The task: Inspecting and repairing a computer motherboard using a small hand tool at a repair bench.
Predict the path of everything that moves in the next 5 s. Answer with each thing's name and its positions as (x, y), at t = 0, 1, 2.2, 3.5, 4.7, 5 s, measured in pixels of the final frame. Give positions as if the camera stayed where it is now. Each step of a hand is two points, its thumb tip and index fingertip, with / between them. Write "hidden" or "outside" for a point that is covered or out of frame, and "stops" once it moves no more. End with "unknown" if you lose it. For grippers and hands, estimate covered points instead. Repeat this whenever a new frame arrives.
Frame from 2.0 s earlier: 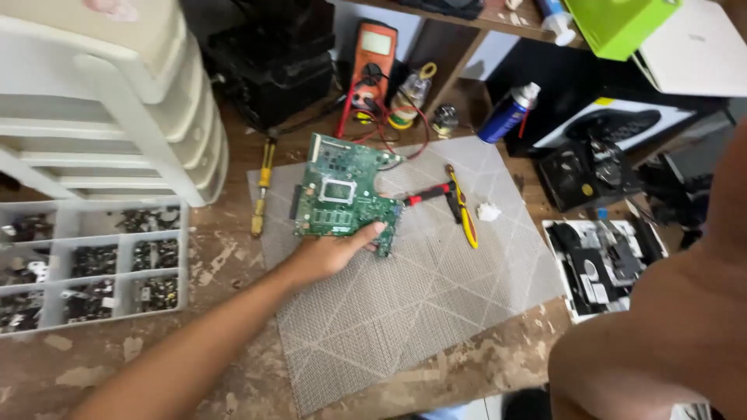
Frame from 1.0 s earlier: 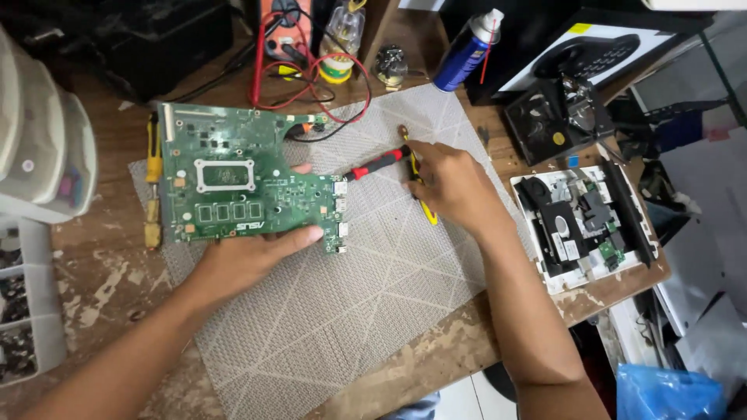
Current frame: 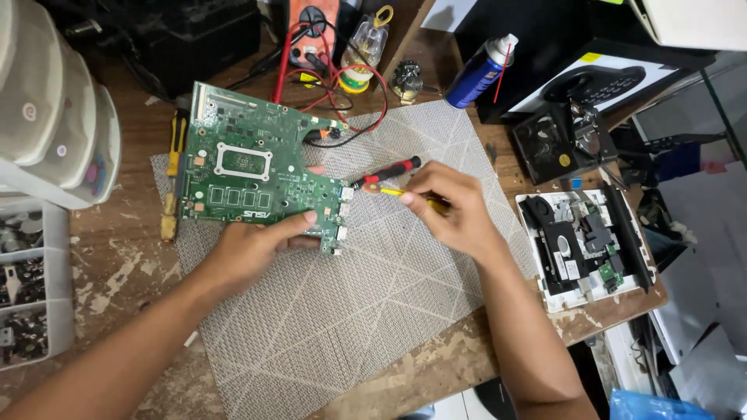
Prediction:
small yellow-handled brush: (411, 197) (399, 206) (402, 194) (380, 202) (369, 206) (366, 205)
left hand: (319, 221)/(312, 191) (308, 229)/(306, 202) (315, 232)/(318, 207) (318, 219)/(320, 188) stops
right hand: (405, 192)/(403, 196) (390, 200)/(392, 210) (391, 192)/(394, 199) (373, 197)/(379, 208) (364, 203)/(372, 217) (362, 202)/(372, 215)

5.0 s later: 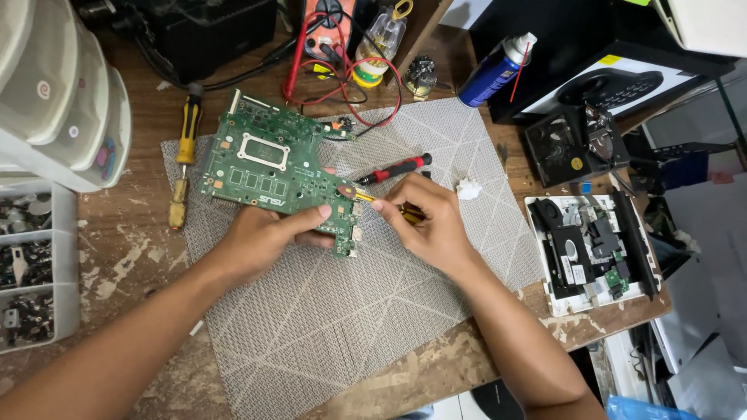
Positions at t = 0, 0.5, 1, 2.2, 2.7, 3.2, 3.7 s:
small yellow-handled brush: (385, 204) (387, 208) (387, 203) (397, 201) (410, 191) (394, 202) (390, 208)
right hand: (376, 201)/(386, 214) (378, 201)/(387, 215) (378, 202)/(388, 215) (387, 197)/(400, 210) (408, 185)/(407, 196) (386, 199)/(397, 215) (380, 204)/(388, 218)

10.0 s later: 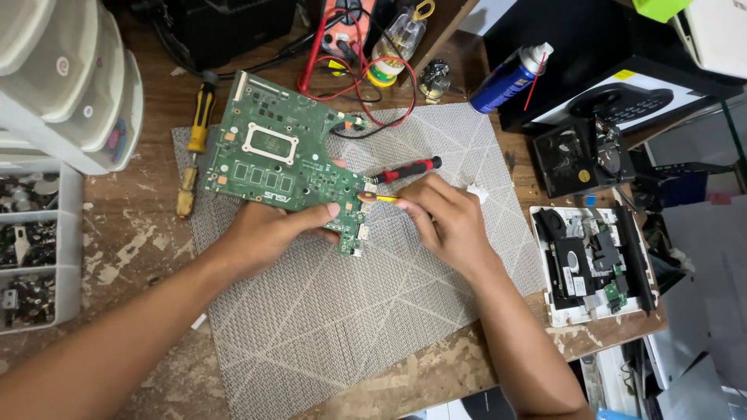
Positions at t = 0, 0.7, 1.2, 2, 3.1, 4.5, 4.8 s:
small yellow-handled brush: (404, 202) (416, 203) (394, 206) (393, 221) (388, 224) (379, 228) (377, 226)
left hand: (335, 220)/(335, 185) (334, 223)/(331, 188) (332, 213)/(328, 187) (334, 212)/(329, 198) (337, 208)/(334, 204) (330, 202)/(331, 213) (333, 203)/(333, 218)
right hand: (399, 199)/(397, 204) (407, 197)/(406, 204) (385, 203)/(396, 210) (385, 215)/(389, 225) (377, 223)/(389, 233) (369, 226)/(380, 235) (367, 222)/(376, 231)

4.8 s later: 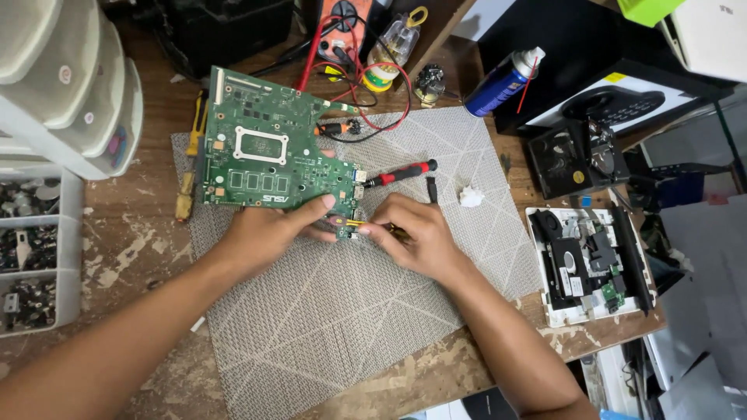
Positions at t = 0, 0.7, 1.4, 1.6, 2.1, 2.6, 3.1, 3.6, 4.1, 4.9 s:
green ASUS laptop motherboard: (277, 155) (278, 157) (280, 157) (287, 159) (296, 162) (288, 163) (276, 157) (295, 162) stops
left hand: (330, 204)/(330, 219) (326, 205)/(326, 228) (327, 206)/(325, 235) (326, 205)/(324, 236) (336, 217)/(318, 254) (327, 247)/(302, 252) (331, 241)/(303, 245) (336, 232)/(312, 230) (335, 224)/(317, 215) (330, 210)/(321, 188)
right hand: (364, 223)/(373, 232) (364, 232)/(375, 241) (366, 226)/(372, 231) (364, 223)/(367, 228) (361, 230)/(369, 235) (358, 232)/(367, 236) (371, 228)/(380, 233) (367, 230)/(379, 238) (369, 226)/(379, 239) (358, 239)/(370, 244)

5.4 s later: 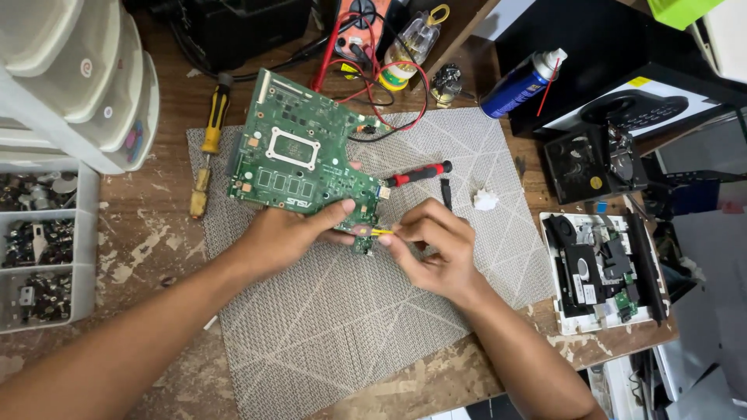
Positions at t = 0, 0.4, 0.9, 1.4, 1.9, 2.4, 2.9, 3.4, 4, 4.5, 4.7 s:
green ASUS laptop motherboard: (305, 159) (305, 159) (304, 158) (311, 163) (297, 154) (293, 151) (290, 150) (287, 148) (292, 150) (302, 155) (300, 155)
small yellow-handled brush: (396, 233) (396, 236) (399, 234) (387, 245) (398, 235) (392, 243) (395, 233) (406, 227) (424, 208) (412, 226) (422, 209)
left hand: (354, 206)/(347, 179) (354, 208)/(347, 181) (355, 212)/(348, 186) (356, 209)/(346, 178) (348, 204)/(339, 185) (343, 197)/(337, 187) (336, 195)/(333, 194) (330, 196)/(330, 201) (332, 198)/(332, 220) (347, 195)/(329, 247) (347, 195)/(329, 243)
right hand: (382, 234)/(393, 241) (381, 236)/(392, 244) (383, 228)/(397, 240) (373, 239)/(388, 249) (385, 233)/(397, 242) (385, 239)/(394, 249) (386, 234)/(393, 244) (397, 228)/(407, 236) (419, 202)/(416, 205) (406, 222)/(404, 233) (411, 205)/(413, 212)

